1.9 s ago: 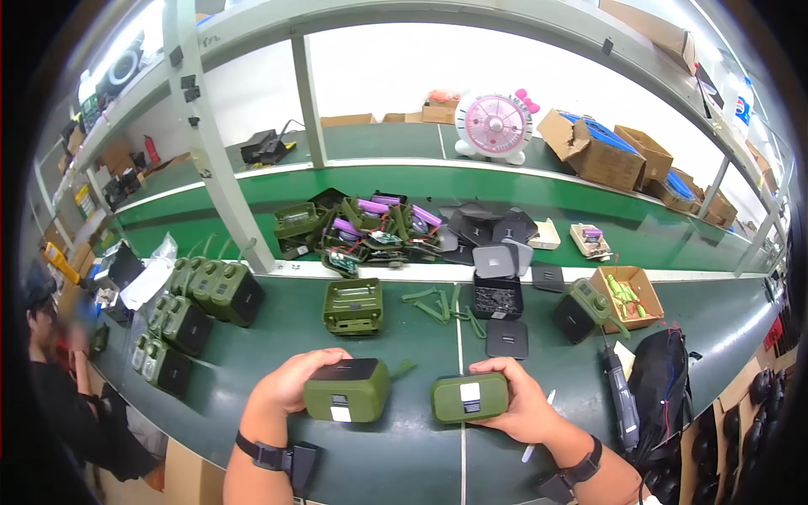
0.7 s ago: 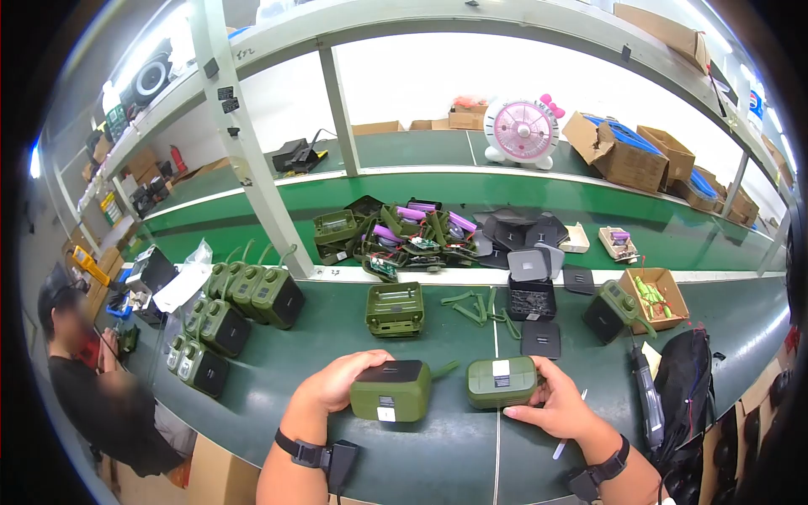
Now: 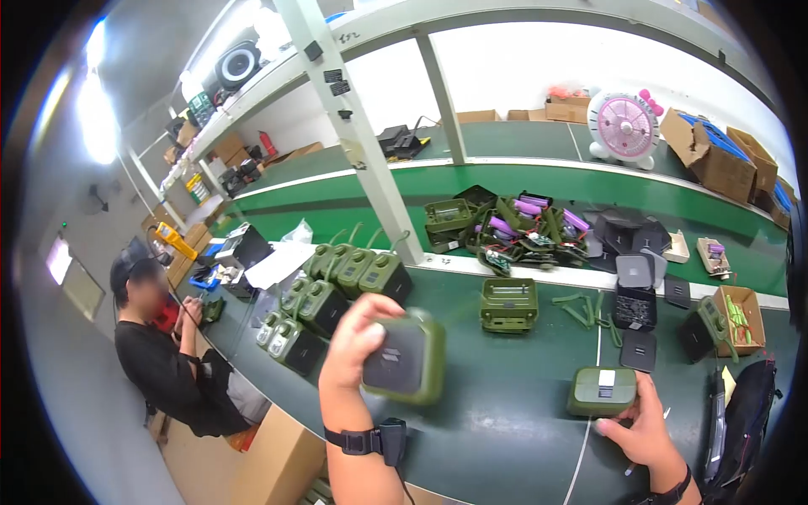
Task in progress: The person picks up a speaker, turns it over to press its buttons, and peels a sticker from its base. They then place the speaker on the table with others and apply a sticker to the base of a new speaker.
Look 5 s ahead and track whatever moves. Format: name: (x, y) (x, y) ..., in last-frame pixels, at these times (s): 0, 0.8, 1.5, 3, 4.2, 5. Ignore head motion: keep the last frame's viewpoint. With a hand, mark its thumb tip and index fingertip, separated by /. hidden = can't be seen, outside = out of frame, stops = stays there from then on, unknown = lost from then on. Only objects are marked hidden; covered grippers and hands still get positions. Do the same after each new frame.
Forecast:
green portable speaker with black grille: (404, 359) (353, 312) (353, 319) stops
green portable speaker with black grille: (297, 346) (297, 346) (297, 346) (291, 353) (278, 376) (291, 361)
left hand: (381, 330)/(396, 314) (354, 307)/(335, 303) (337, 293)/(306, 295) (298, 365)/(275, 327) (249, 395)/(259, 344) (341, 341)/(304, 307)
right hand: (599, 426)/(620, 376) (604, 424)/(624, 371) (610, 423)/(627, 373) (607, 426)/(624, 379) (598, 428)/(626, 372) (596, 423)/(626, 355)

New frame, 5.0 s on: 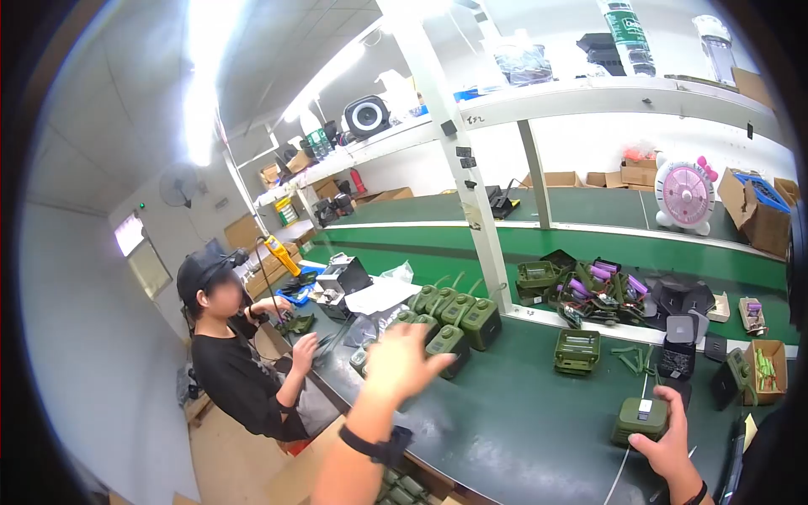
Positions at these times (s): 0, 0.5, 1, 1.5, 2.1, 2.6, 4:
green portable speaker with black grille: (640, 422) (664, 418) (648, 423) (644, 424) (644, 423) (648, 424) (650, 427)
left hand: (452, 358)/(422, 330) (629, 400)/(633, 389) (635, 436)/(652, 414) (636, 434)/(641, 424) (635, 430)/(640, 422) (633, 428)/(639, 415) (641, 432)/(644, 423)
right hand: (632, 443)/(662, 392) (641, 445)/(674, 398) (635, 443)/(657, 405) (635, 439)/(652, 406) (635, 439)/(652, 405) (636, 444)/(654, 412) (635, 447)/(655, 418)

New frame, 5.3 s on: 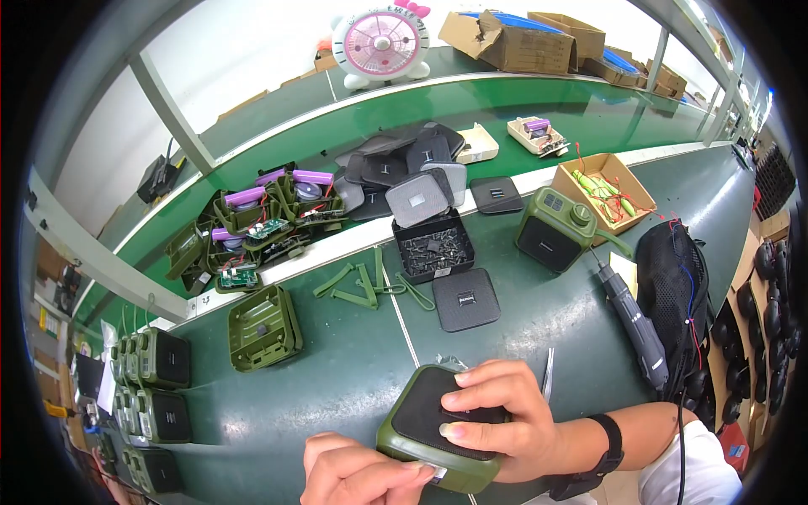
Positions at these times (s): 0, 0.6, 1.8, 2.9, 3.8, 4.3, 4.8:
left hand: (427, 460)/(410, 466) (426, 459)/(411, 468) (430, 458)/(413, 464) (431, 469)/(417, 475) (433, 479)/(424, 484) stops
right hand: (441, 455)/(438, 431) (441, 455)/(441, 437) (440, 453)/(442, 432) (443, 456)/(446, 445) (446, 457)/(446, 450) stops

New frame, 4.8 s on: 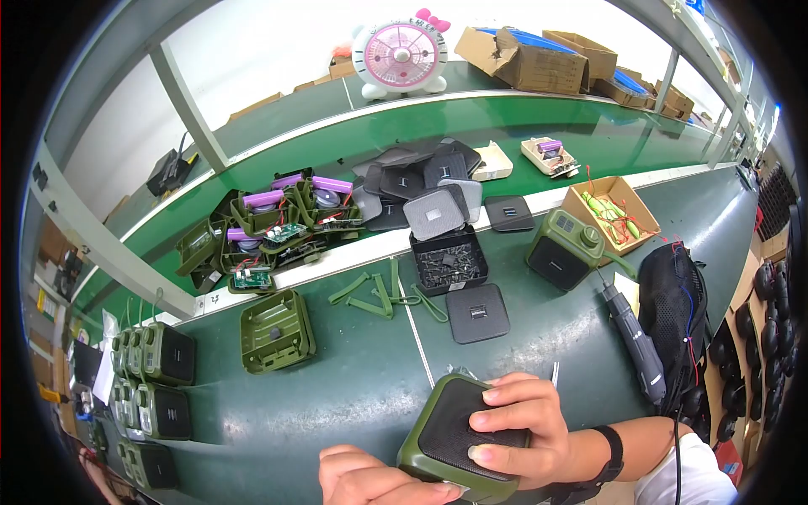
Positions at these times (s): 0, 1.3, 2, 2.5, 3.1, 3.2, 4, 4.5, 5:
green portable speaker with black grille: (462, 438) (461, 439) (461, 440) (460, 435) (462, 472) (456, 469) (428, 432) (429, 426) (429, 424)
left hand: (452, 480)/(442, 488) (450, 480)/(440, 487) (450, 476)/(435, 485) (446, 471)/(414, 452) (448, 478)/(448, 399) (441, 480)/(437, 390) (477, 481)/(399, 373) (470, 449)/(412, 381) (464, 442)/(412, 381)
right hand: (463, 454)/(465, 454) (458, 465)/(468, 455) (458, 463)/(467, 452) (459, 455)/(459, 440) (489, 504)/(427, 430) (482, 499)/(433, 416) (489, 449)/(486, 441) (467, 444)/(473, 430) (466, 443)/(471, 433)

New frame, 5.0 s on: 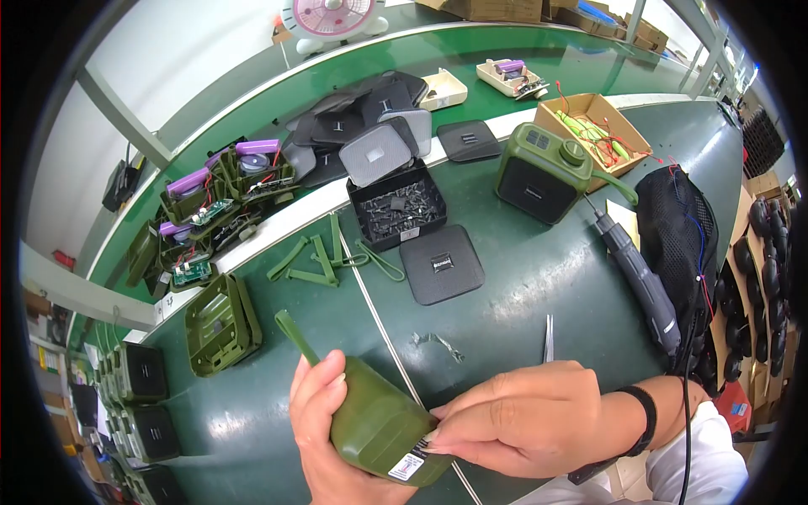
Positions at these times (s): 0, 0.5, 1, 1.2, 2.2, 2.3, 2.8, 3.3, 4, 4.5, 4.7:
right hand: (436, 446)/(438, 436) (440, 439)/(436, 429) (435, 438)/(432, 427) (432, 439)/(433, 426) (432, 444)/(429, 435) (433, 442)/(430, 432) (434, 441)/(433, 429) (436, 429)/(441, 421) (434, 463)/(449, 454) (431, 454)/(432, 415) (435, 438)/(447, 426)

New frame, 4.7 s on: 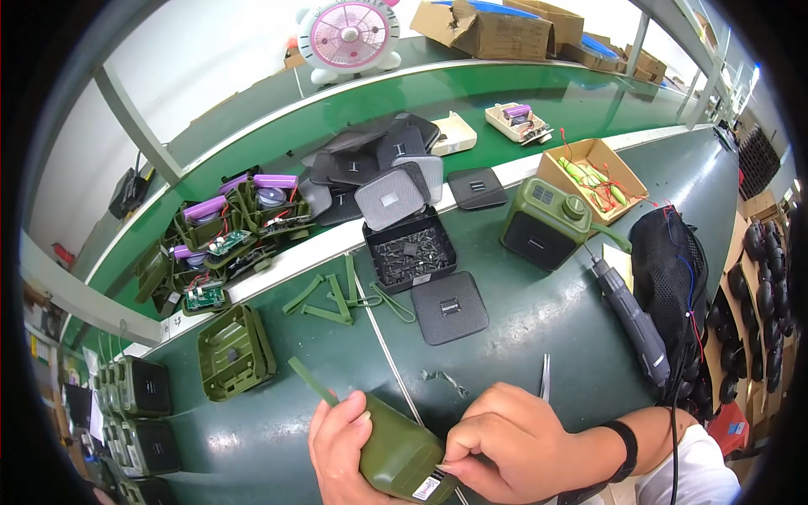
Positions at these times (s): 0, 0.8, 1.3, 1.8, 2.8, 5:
right hand: (445, 462)/(458, 452) (436, 470)/(459, 464) (447, 470)/(501, 483) (450, 470)/(484, 480) (442, 477)/(466, 479) (448, 483)/(479, 485)

